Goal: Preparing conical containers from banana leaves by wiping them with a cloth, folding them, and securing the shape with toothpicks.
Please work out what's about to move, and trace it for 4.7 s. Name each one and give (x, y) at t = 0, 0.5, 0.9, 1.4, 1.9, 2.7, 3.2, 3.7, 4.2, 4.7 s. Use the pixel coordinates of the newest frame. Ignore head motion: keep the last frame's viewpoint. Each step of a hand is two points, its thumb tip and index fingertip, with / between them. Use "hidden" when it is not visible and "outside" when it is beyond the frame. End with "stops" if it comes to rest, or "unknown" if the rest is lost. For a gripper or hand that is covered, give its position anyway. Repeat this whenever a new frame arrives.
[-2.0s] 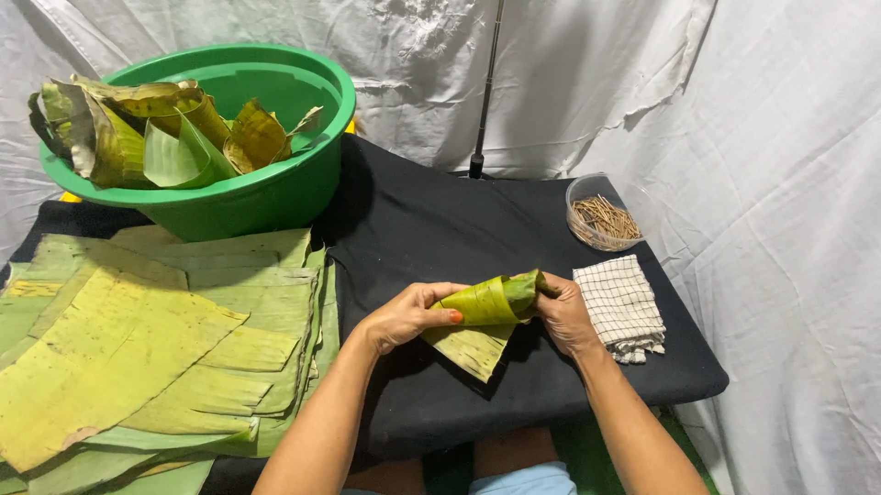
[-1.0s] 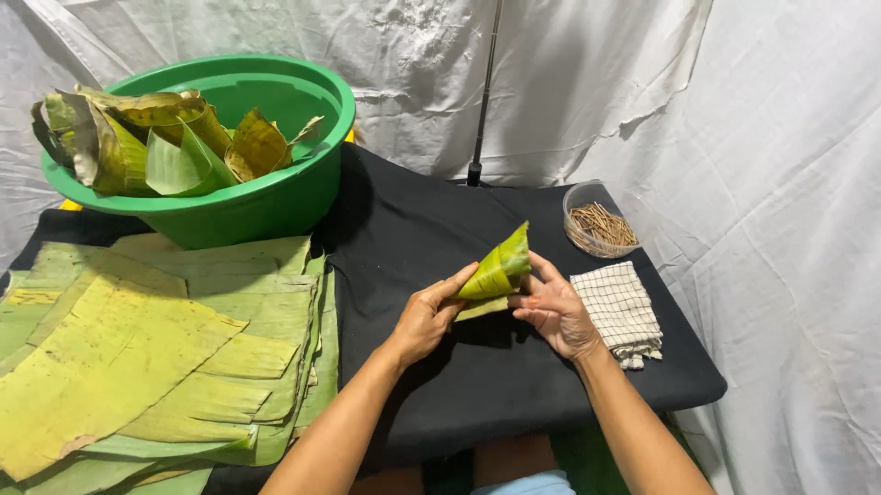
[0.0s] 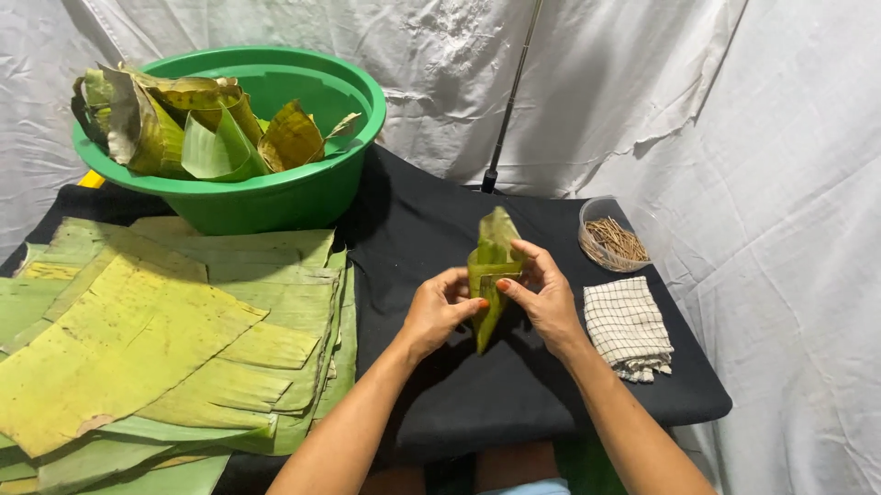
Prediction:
rolled banana leaf cone: (491, 275) (466, 264) (469, 270) (472, 293) (472, 295) (462, 263) (523, 238) (572, 213) (567, 230) (572, 223)
left hand: (487, 307)/(484, 278) (489, 299)/(442, 223) (481, 299)/(457, 272) (461, 282)/(462, 288) (470, 306)/(473, 276) (460, 274)/(473, 269) (512, 244)/(525, 225) (564, 219)/(574, 212) (556, 227)/(563, 220) (558, 225)/(565, 216)
right hand: (492, 280)/(510, 241) (476, 291)/(485, 247) (484, 288)/(491, 257) (480, 305)/(481, 272) (483, 311)/(481, 277) (526, 285)/(527, 278) (581, 261)/(580, 252) (628, 230)/(626, 220) (618, 234)/(614, 225) (601, 246)/(601, 244)

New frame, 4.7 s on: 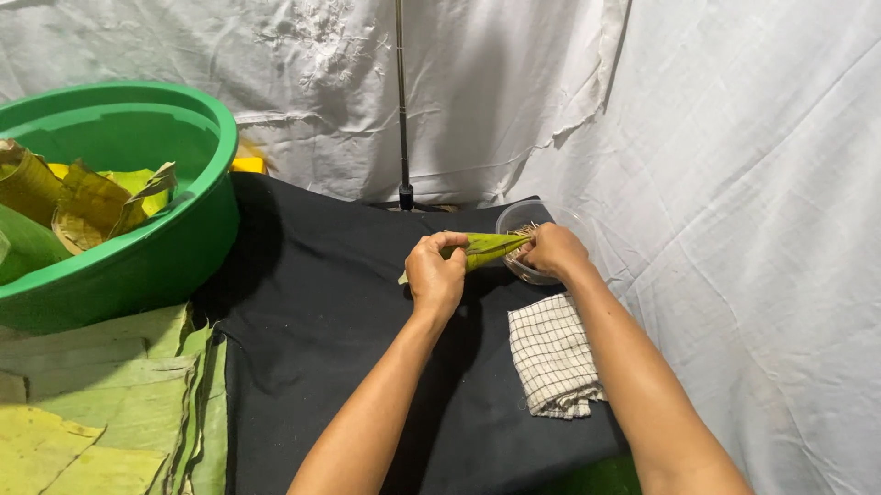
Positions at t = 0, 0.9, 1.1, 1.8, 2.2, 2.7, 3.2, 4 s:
wooden toothpick: hidden (535, 248) (543, 243) (494, 260) (513, 250) hidden hidden (477, 260)
right hand: (525, 258)/(525, 255) (537, 250)/(538, 251) (553, 242)/(549, 248) (510, 268)/(513, 266) (524, 255)/(528, 254) (529, 244)/(542, 235) (511, 255)/(507, 241) (495, 273)/(485, 268)

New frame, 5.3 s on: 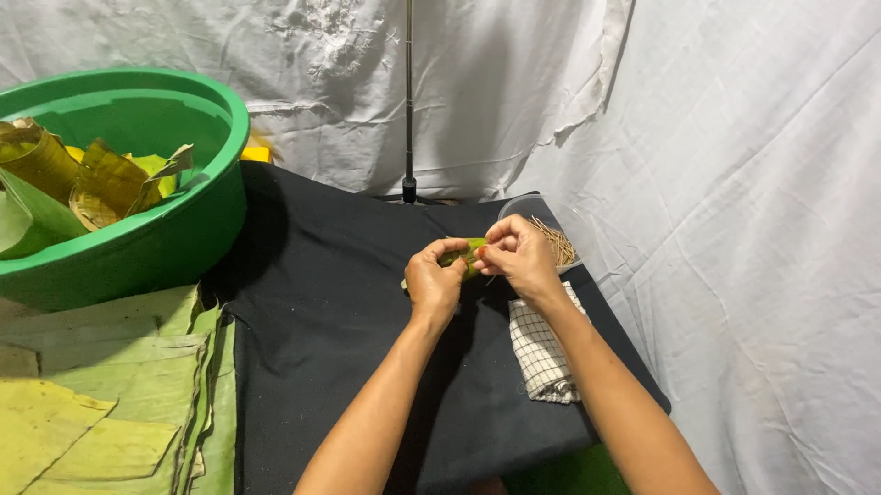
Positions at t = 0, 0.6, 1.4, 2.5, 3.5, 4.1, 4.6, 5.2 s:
rolled banana leaf cone: (465, 254) (467, 256) (463, 247) (475, 251) (478, 255) (448, 269) (390, 280) (339, 292)
wooden toothpick: (474, 256) (473, 256) (475, 261) (472, 265) (471, 265) (445, 281) (392, 298) hidden
left hand: (464, 264)/(466, 243) (466, 264)/(468, 243) (472, 265)/(477, 245) (456, 256)/(458, 238) (453, 257)/(460, 239) (433, 286)/(427, 214) (365, 305)/(307, 270) (365, 372)/(338, 308)
right hand: (483, 248)/(491, 235) (482, 254)/(490, 245) (484, 264)/(481, 260) (478, 267)/(480, 258) (507, 246)/(519, 229) (518, 273)/(513, 263) (474, 316)/(470, 299) (393, 369)/(388, 345)

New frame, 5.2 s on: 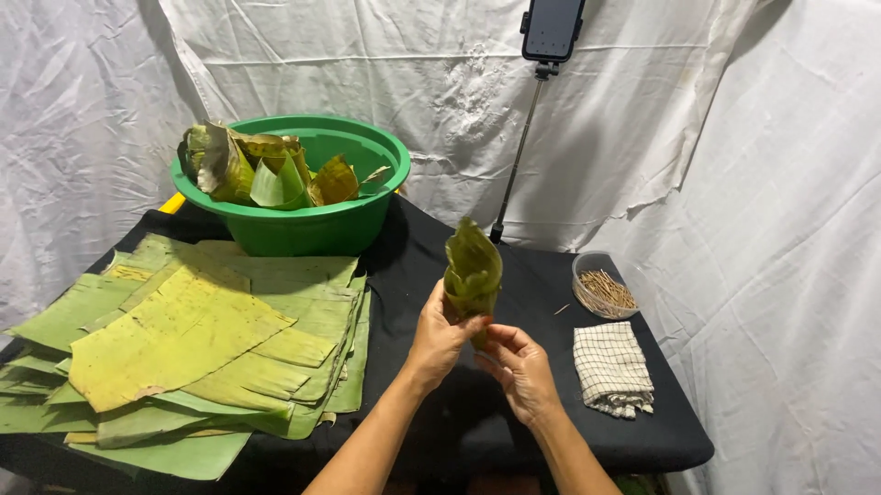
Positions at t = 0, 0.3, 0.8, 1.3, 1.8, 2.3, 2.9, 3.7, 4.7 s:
rolled banana leaf cone: (471, 275) (483, 280) (493, 298) (492, 307) (499, 307) (501, 314) (494, 307) (500, 321) (433, 285)
left hand: (489, 323)/(477, 279) (485, 325)/(471, 268) (487, 347)/(498, 298) (495, 320)/(491, 285) (471, 326)/(478, 286) (466, 315)/(477, 285) (476, 337)/(482, 308) (468, 337)/(472, 319) (365, 272)/(380, 292)
right hand: (492, 344)/(489, 328) (512, 307)/(516, 283) (516, 289)/(500, 277) (529, 285)/(530, 274) (535, 292)/(534, 280) (536, 301)/(530, 286) (534, 294)/(530, 270) (541, 295)/(537, 289) (479, 283)/(479, 264)

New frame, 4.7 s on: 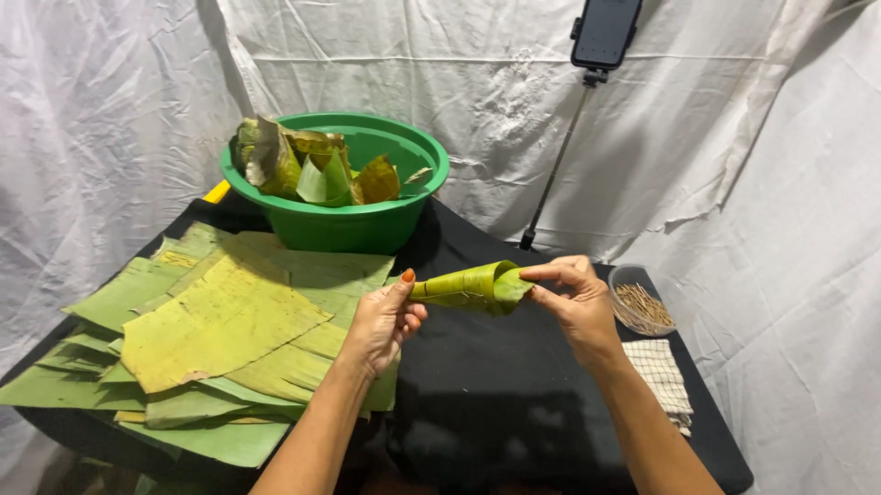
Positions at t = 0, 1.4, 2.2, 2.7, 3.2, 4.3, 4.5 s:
rolled banana leaf cone: (475, 287) (435, 144) (404, 157) (392, 163) (388, 167) (355, 174) (345, 175)
left hand: (408, 270)/(419, 291) (403, 155)/(409, 185) (396, 164)/(399, 153) (391, 172)/(391, 157) (411, 191)/(397, 196) (356, 225)/(365, 206) (357, 217)/(356, 203)
right hand: (524, 289)/(525, 269) (477, 132)/(485, 133) (418, 152)/(420, 148) (406, 163)/(406, 160) (407, 159)/(412, 169) (395, 192)/(410, 199) (397, 180)/(414, 195)

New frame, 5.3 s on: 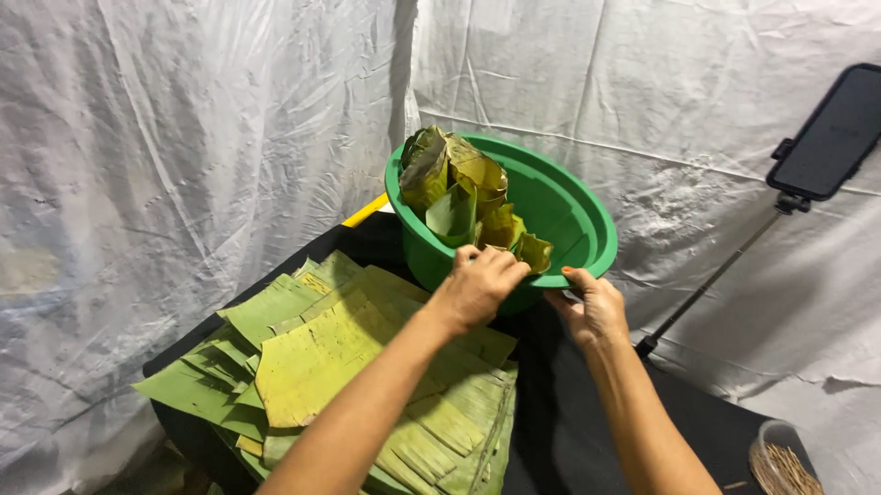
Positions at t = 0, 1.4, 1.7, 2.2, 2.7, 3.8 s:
green plastic basin: (496, 224) (495, 245) (496, 246) (501, 251) (500, 247) (495, 254)
yellow-green banana leaf sheet: (324, 357) (324, 357) (324, 357) (324, 357) (324, 357) (360, 366)
left hand: (506, 280)/(520, 272) (452, 258)/(407, 226) (467, 261)/(446, 231) (459, 254)/(446, 252) (439, 252)/(425, 231) (339, 350)/(321, 313)
right hand: (566, 268)/(580, 274) (539, 301)/(543, 277) (534, 301)/(537, 278) (562, 287)/(555, 279) (567, 288)/(561, 280) (412, 395)/(429, 355)

